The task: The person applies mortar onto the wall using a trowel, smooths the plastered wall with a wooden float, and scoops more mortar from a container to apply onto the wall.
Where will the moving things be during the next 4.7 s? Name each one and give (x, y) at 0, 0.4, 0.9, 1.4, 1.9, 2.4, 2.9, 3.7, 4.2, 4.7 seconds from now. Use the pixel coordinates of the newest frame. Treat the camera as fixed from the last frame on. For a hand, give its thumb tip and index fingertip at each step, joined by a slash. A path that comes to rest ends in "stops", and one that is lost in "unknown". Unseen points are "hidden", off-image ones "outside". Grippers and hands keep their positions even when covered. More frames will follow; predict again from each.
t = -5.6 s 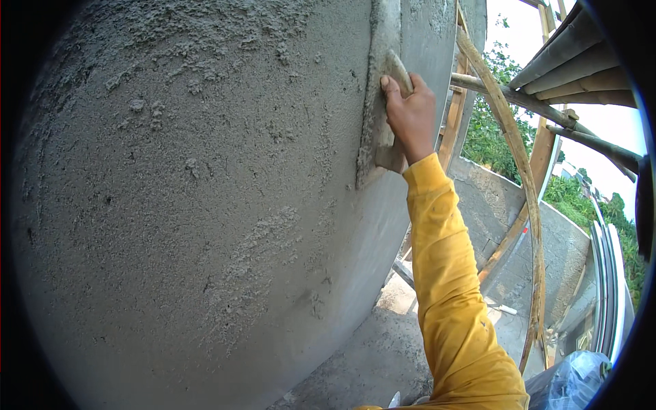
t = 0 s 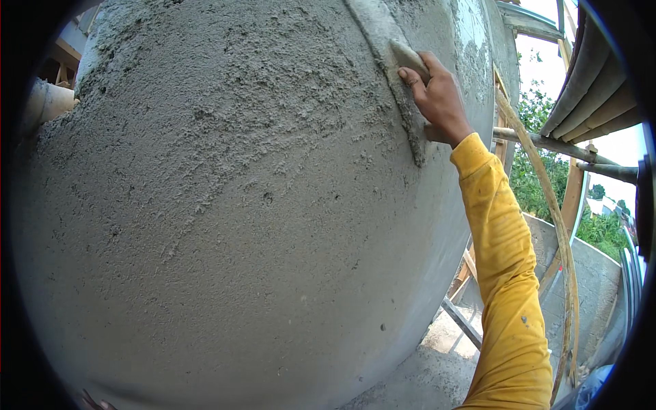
long wooden plastering float: (396, 72) (418, 167) (400, 112) (382, 203) (363, 54) (347, 97) (306, 209) (209, 271) (401, 74) (373, 177)
right hand: (402, 63)/(411, 52) (422, 176)/(429, 171) (408, 71)/(417, 82) (386, 221)/(397, 199) (371, 15)/(381, 21) (356, 70)/(366, 66) (311, 230)/(335, 193) (240, 325)/(239, 288) (406, 59)/(412, 56) (376, 155)/(386, 139)

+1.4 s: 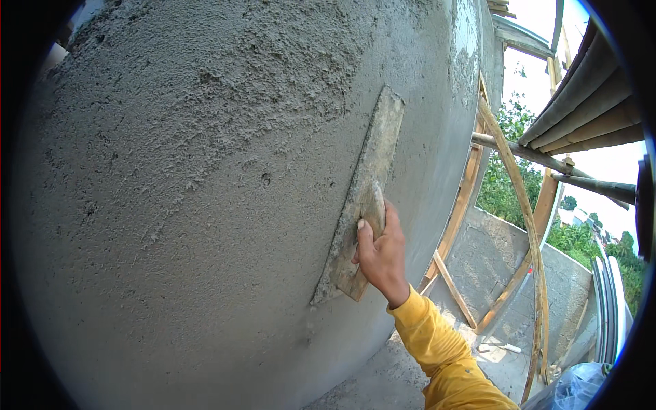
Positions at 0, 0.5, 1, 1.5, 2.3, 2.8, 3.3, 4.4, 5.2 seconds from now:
long wooden plastering float: (363, 195) (360, 44) (340, 84) (291, 196) (183, 262) (394, 68) (357, 167) (216, 251) (161, 229)
right hand: (367, 213)/(378, 191) (376, 8)/(384, 15) (354, 58)/(363, 56) (296, 218)/(323, 180) (218, 322)/(217, 280) (402, 54)/(407, 53) (363, 145)/(373, 130) (230, 265)/(236, 217) (188, 281)/(187, 224)

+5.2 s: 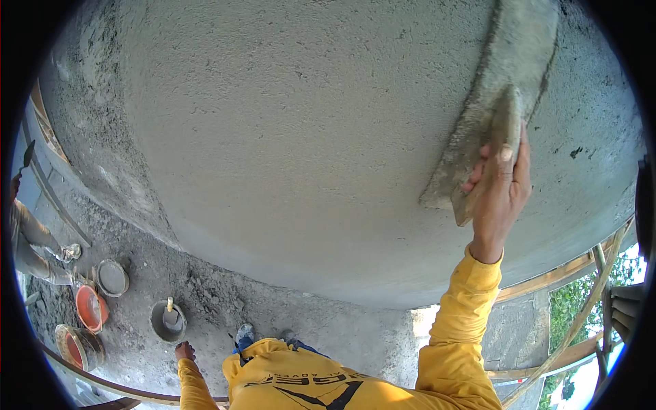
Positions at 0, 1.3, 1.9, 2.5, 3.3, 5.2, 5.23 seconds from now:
long wooden plastering float: (494, 108) (370, 176) (178, 124) (279, 112) (278, 318) (128, 341) (120, 337)
left hand: (184, 340)/(185, 343) (419, 246)/(400, 228) (227, 153)/(205, 165) (350, 125)/(313, 128) (310, 345)/(299, 353) (118, 349)/(125, 351) (116, 343)/(124, 344)
right hand: (491, 150)/(506, 122) (386, 316)/(382, 312) (380, 310)/(378, 309) (393, 318)/(393, 321) (397, 327)/(396, 329) (130, 342)/(124, 329) (125, 344)/(118, 331)

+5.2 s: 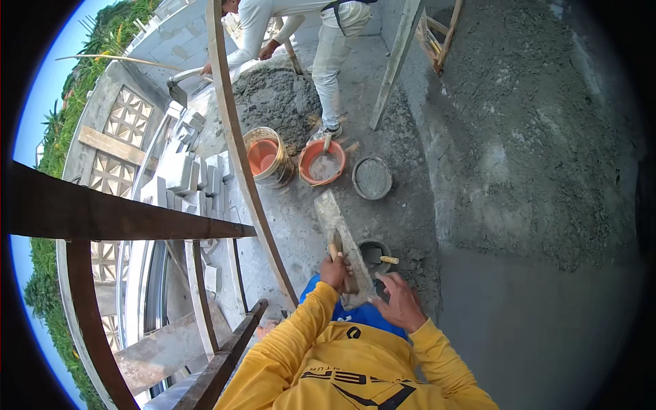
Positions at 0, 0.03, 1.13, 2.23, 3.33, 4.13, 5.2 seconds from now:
long wooden plastering float: (343, 249) (350, 248) (430, 203) (422, 205) stops
grey mortar bucket: (373, 258) (373, 258) (373, 258) (366, 265) (346, 227) (348, 226) (339, 223)
square-tipped steel trowel with wooden handle: (381, 258) (381, 258) (381, 258) (392, 254) (372, 195) (362, 202) (370, 194)
left hand: (336, 254)/(338, 260) (342, 250)/(345, 256) (355, 239)/(350, 233) (357, 264)/(348, 253) (332, 224)/(323, 226) (337, 226)/(329, 228) (325, 225)/(322, 227)
right hand: (379, 298)/(385, 281) (373, 294)/(379, 276) (443, 207)/(443, 204) (397, 267)/(400, 263) (373, 201)/(379, 202) (376, 217)/(376, 214) (377, 208)/(381, 209)

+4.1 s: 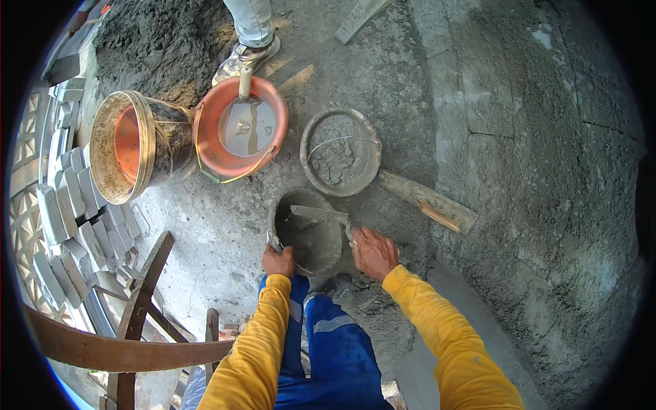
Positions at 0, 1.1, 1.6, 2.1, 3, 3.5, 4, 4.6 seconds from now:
grey mortar bucket: (305, 232) (294, 233) (331, 298) (402, 354) outside outside outside outside
square-tipped steel trowel with wooden handle: (333, 218) (355, 202) (405, 339) outside outside outside outside outside
left hand: (289, 247)/(275, 243) (268, 251)/(262, 246) (287, 305)/(279, 299) (369, 363)/(371, 350) outside outside outside outside
right hand: (358, 245)/(359, 237) (361, 224)/(366, 220) (372, 352)/(378, 343) (424, 400)/(418, 395) outside outside outside outside

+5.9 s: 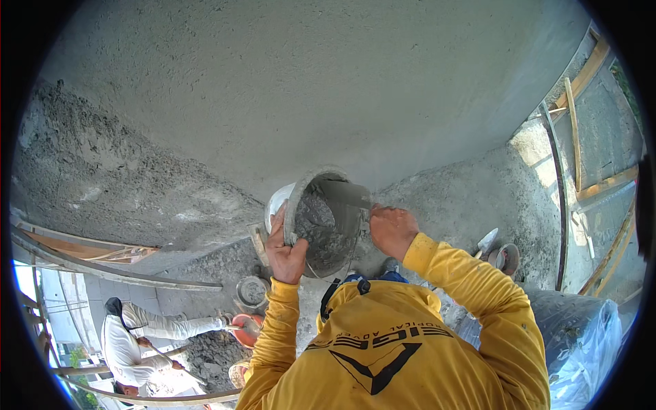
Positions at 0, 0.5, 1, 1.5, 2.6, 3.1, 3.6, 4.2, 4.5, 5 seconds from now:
grey mortar bucket: (316, 220) (333, 207) (306, 199) (267, 197) (350, 223) (357, 195) (311, 216) (339, 211) (376, 199) (374, 196)
square-tipped steel trowel with wooden handle: (355, 198) (349, 219) (400, 164) hidden (349, 247) (395, 218) hidden (379, 185) (384, 215) (396, 205)
left hand: (299, 240)/(289, 211) (301, 225)/(298, 200) (274, 205)/(262, 191) (239, 228)/(239, 231) (316, 231)/(319, 206) (322, 200)/(323, 180) (277, 223)/(277, 223) (313, 234)/(300, 215) (363, 221)/(357, 187) (340, 213)/(337, 190)
right hand: (380, 229)/(382, 223) (357, 249)/(368, 259) (410, 200)/(394, 195) unknown

